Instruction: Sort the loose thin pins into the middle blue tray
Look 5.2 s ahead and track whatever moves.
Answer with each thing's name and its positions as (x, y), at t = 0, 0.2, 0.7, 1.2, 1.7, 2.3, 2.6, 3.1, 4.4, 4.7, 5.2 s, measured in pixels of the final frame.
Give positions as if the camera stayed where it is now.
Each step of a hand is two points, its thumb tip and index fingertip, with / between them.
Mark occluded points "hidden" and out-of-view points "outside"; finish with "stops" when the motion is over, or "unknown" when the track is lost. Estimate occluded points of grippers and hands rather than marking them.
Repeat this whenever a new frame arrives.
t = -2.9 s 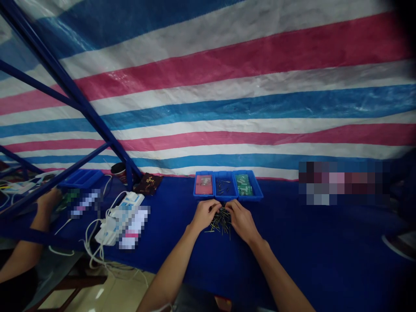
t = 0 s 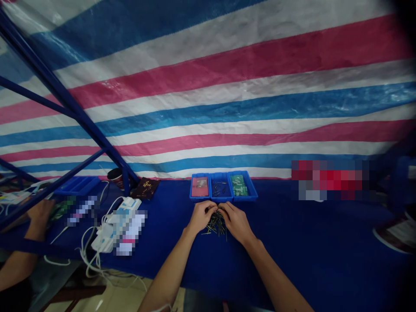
right hand: (221, 209)/(217, 208) (221, 209)/(217, 208) (222, 208)/(218, 209) (222, 209)/(223, 217) (222, 209)/(219, 205) (223, 208)/(219, 209) (223, 208)/(220, 211) (223, 208)/(219, 206) (225, 207)/(222, 211) (225, 206)/(223, 207) (226, 206)/(220, 206)

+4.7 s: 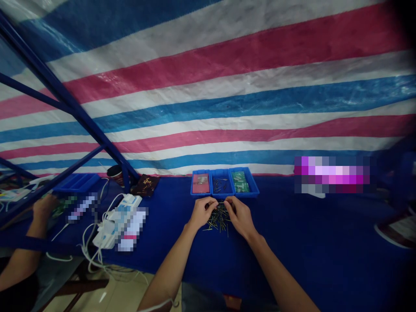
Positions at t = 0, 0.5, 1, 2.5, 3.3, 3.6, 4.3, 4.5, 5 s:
right hand: (226, 203)/(224, 203) (228, 203)/(222, 203) (227, 202)/(224, 206) (227, 231)/(227, 223) (223, 206)/(225, 206) (218, 197)/(216, 197) (221, 203)/(216, 201) (222, 203)/(216, 202) (222, 203)/(217, 205)

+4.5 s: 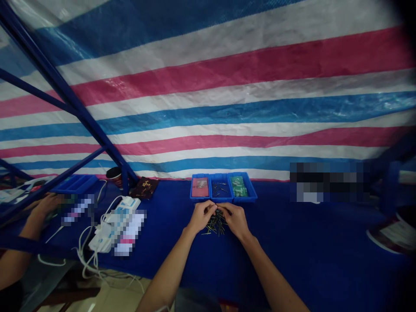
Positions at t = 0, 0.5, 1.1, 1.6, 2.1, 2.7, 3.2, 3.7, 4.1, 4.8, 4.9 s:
right hand: (221, 207)/(215, 206) (221, 206)/(216, 209) (220, 204)/(222, 214) (222, 205)/(218, 208) (222, 204)/(220, 211) (220, 206)/(217, 206) stops

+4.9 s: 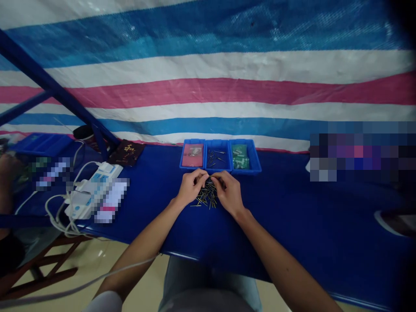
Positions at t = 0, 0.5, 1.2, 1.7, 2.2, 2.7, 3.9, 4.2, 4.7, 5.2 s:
right hand: (214, 178)/(211, 180) (213, 180)/(211, 177) (216, 180)/(211, 182) (215, 179)/(213, 183) (216, 177)/(220, 189) (212, 182)/(210, 175) (216, 177)/(220, 190) (217, 179)/(215, 180) stops

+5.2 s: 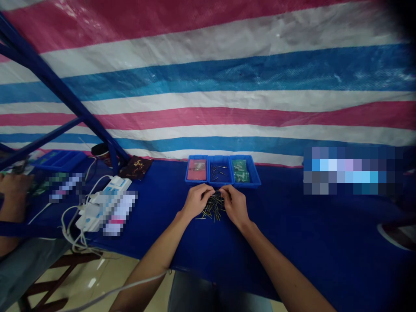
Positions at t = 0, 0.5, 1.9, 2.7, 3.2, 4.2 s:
small bunch of thin metal pins: (216, 192) (217, 193) (203, 191) (205, 191) (214, 192) (215, 194)
left hand: (214, 191)/(215, 194) (215, 192)/(215, 194) (204, 185)/(206, 191) (204, 185)/(205, 194) (212, 190)/(213, 194) (214, 194)/(217, 197)
right hand: (222, 190)/(220, 194) (223, 189)/(226, 201) (211, 209)/(208, 210) (203, 219)/(205, 221) (221, 194)/(217, 193) (220, 196)/(215, 195)

